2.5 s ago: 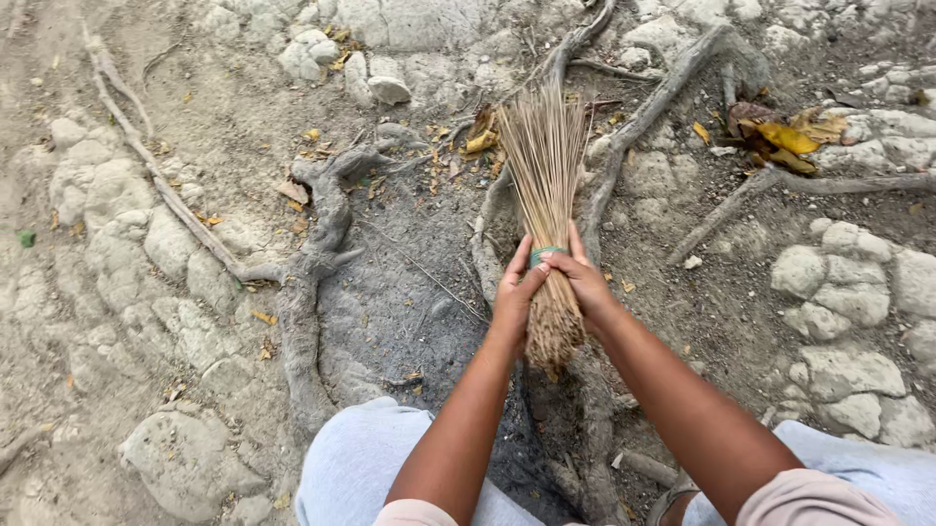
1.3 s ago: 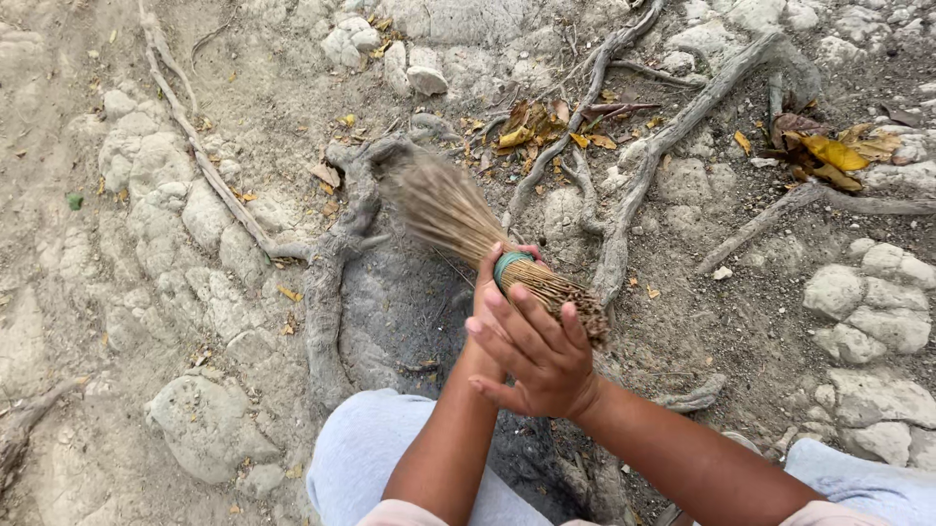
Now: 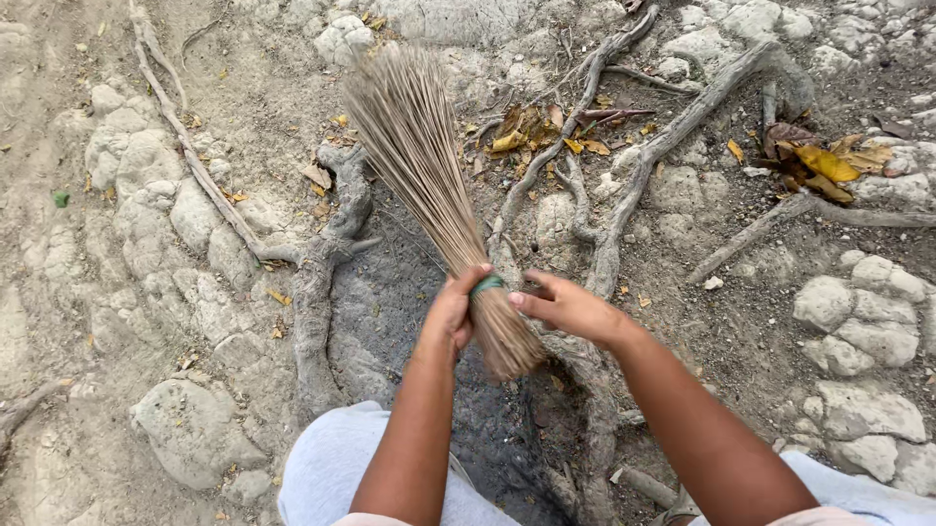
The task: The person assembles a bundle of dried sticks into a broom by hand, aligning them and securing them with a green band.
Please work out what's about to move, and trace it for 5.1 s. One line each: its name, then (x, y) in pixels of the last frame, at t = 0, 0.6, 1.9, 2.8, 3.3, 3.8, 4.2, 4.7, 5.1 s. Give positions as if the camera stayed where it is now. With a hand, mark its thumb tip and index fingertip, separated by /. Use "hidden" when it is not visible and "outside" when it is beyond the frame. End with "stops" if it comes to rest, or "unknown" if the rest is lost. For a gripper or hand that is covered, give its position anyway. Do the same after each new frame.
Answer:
stick broom with green band: (453, 234) (531, 235) (566, 220) (548, 232) (561, 240) (564, 241) (619, 207) (614, 204) (622, 195)
left hand: (489, 265)/(489, 266) (523, 274)/(539, 284) (560, 276)/(563, 257) (556, 281)/(550, 256) (556, 281)/(558, 264) (558, 277)/(560, 261) (578, 287)/(571, 245) (571, 284)/(568, 248) (551, 262)/(554, 248)
right hand: (517, 300)/(529, 277) (528, 282)/(524, 288) (562, 259)/(549, 262) (552, 265)/(545, 265) (552, 267)/(547, 266) (559, 259)/(549, 263) (584, 253)/(580, 250) (582, 254)/(577, 253) (635, 200)/(614, 210)

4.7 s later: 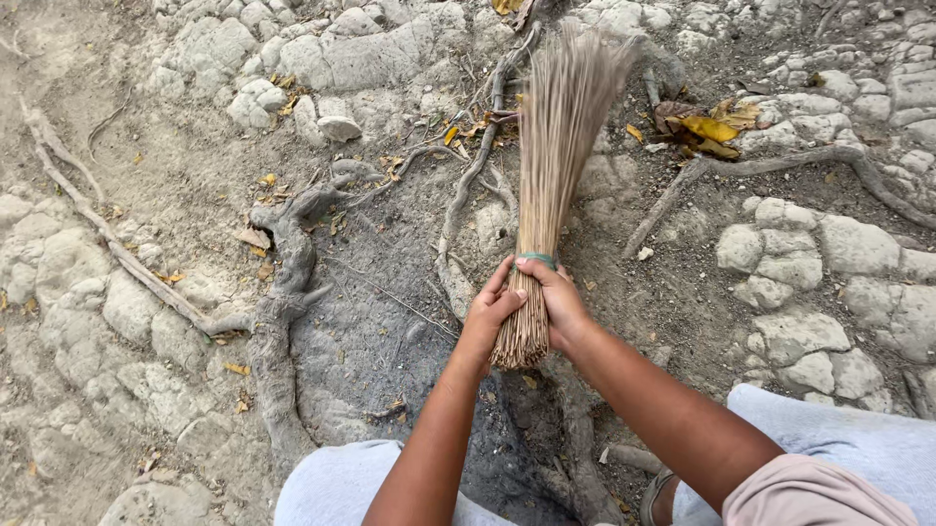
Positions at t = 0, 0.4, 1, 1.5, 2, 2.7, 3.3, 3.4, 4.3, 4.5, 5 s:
stick broom with green band: (544, 212) (552, 203) (547, 210) (498, 230) (487, 218) (404, 247) (406, 244) (410, 264) (455, 228) (459, 265) (574, 207)
left hand: (519, 292)/(512, 260) (497, 275)/(500, 262) (504, 277)/(519, 269) (523, 294)/(526, 285) (537, 305)/(509, 281) (455, 283)/(438, 283) (442, 280)/(431, 272) (448, 285)/(433, 284) (476, 296)/(451, 272) (492, 297)/(469, 279) (579, 319)/(544, 254)
right hand: (525, 262)/(522, 263) (564, 205)/(548, 218) (554, 222)/(547, 231) (508, 260)/(505, 267) (503, 258)/(498, 262) (460, 282)/(455, 263) (461, 298)/(450, 265) (461, 292)/(453, 271) (477, 281)/(478, 255) (486, 287)/(488, 273) (592, 226)/(560, 238)

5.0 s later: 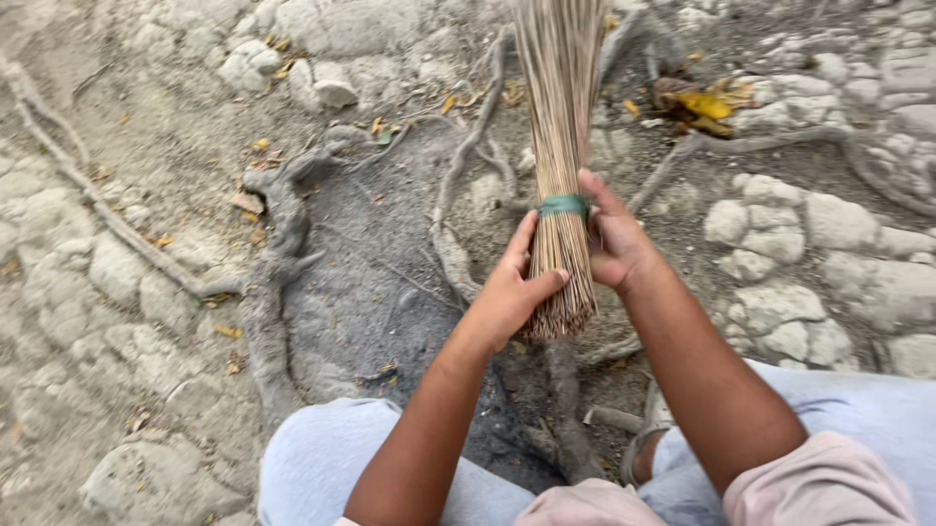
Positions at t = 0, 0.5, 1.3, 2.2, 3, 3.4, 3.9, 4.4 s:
stick broom with green band: (560, 168) (638, 207) (697, 200) (606, 181) (576, 142) (597, 122) (593, 150) (586, 148)
left hand: (561, 272)/(531, 214) (600, 289)/(568, 251) (633, 229)/(610, 242) (627, 208)/(594, 204) (606, 163)/(614, 169) (599, 169)/(609, 171) (600, 187)/(604, 186) (606, 172)/(612, 177)
right hand: (576, 186)/(547, 202) (606, 243)/(595, 242) (665, 222)/(659, 229) (601, 213)/(595, 214) (632, 179)/(623, 160) (602, 202)/(617, 159) (602, 214)/(611, 183) (616, 197)/(614, 172)

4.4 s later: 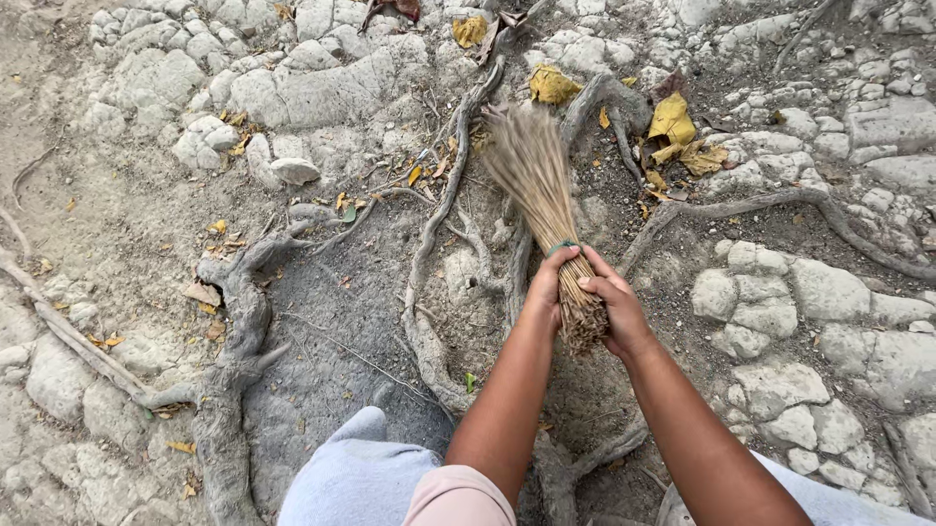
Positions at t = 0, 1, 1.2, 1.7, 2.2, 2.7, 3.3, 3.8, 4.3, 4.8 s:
stick broom with green band: (553, 224) (514, 228) (519, 210) (516, 220) (528, 216) (640, 228) (658, 213) (644, 224) (627, 258) (636, 258)
left hand: (575, 247)/(581, 249) (540, 232)/(553, 239) (526, 236)/(540, 233) (525, 240)/(535, 243) (535, 231)/(550, 235) (595, 282)/(590, 246) (603, 287)/(596, 240) (649, 307)/(667, 259) (679, 343)/(664, 318) (682, 339)/(672, 329)
right hand: (587, 281)/(583, 248) (575, 263)/(556, 237) (551, 290)/(550, 244) (544, 289)/(547, 251) (561, 272)/(562, 239) (595, 268)/(602, 258) (644, 225)/(622, 230) (622, 248)/(583, 248) (607, 270)/(585, 286) (617, 268)/(594, 282)

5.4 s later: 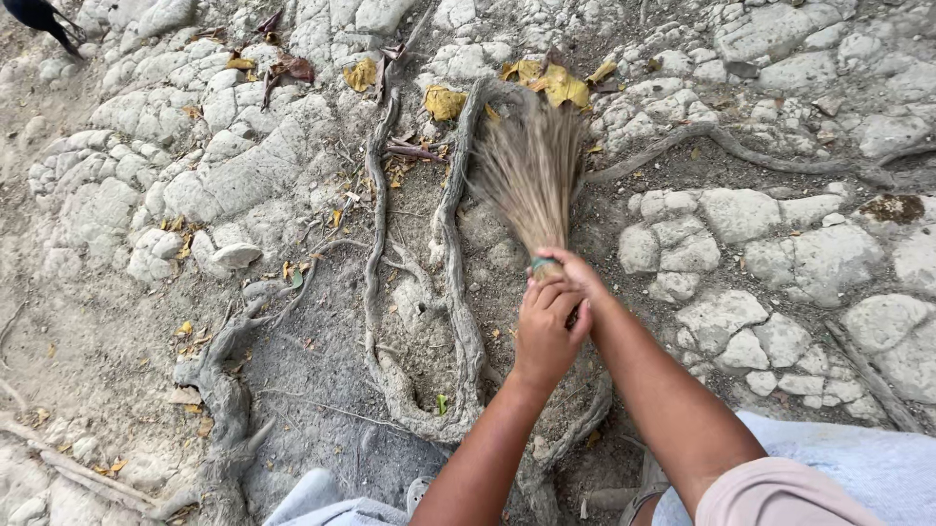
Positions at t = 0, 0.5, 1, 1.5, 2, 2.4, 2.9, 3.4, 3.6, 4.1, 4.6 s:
stick broom with green band: (543, 228) (544, 233) (546, 221) (545, 225) (536, 226) (566, 204) (518, 209) (471, 240) (477, 184) (472, 199) (465, 210)
left hand: (587, 301)/(581, 291) (600, 316)/(591, 305) (592, 330)/(587, 289) (574, 309)/(572, 304) (590, 310)/(585, 308) (607, 323)/(597, 313) (546, 258)/(510, 241) (496, 258)/(472, 263) (484, 243)/(467, 217) (488, 246)/(469, 230) (476, 257)/(457, 237)
right hand: (536, 246)/(530, 266) (545, 253)/(535, 272) (540, 241)/(538, 245) (539, 249)/(531, 263) (533, 247)/(520, 268) (556, 229)/(539, 253) (554, 249)/(540, 245) (495, 257)/(494, 254) (486, 236)/(504, 205) (489, 240)/(497, 217) (473, 252)/(492, 223)

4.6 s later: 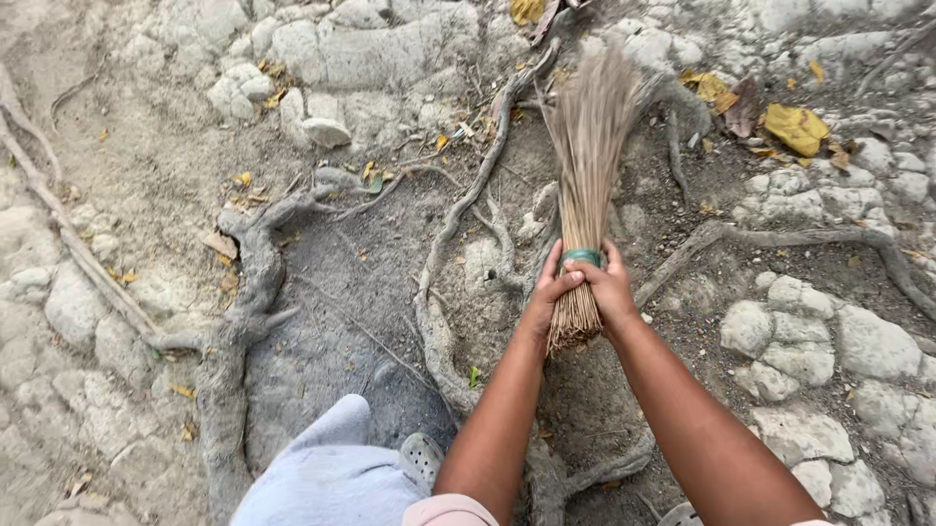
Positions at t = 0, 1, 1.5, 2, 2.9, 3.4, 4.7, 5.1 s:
stick broom with green band: (584, 216) (458, 236) (607, 207) (711, 266) (769, 315) (722, 268) (738, 270) (726, 284)
left hand: (581, 272)/(558, 238) (481, 263)/(462, 256) (601, 282)/(578, 221) (701, 356)/(695, 298) (653, 330)/(670, 339) (694, 370)/(710, 370) (696, 360)/(714, 356) (690, 359)/(718, 358)
right hand: (573, 263)/(599, 239) (497, 262)/(493, 246) (617, 278)/(614, 245) (694, 286)/(665, 284) (715, 300)/(682, 298) (709, 288)/(675, 293) (711, 283)/(682, 290) (709, 284)/(671, 292)

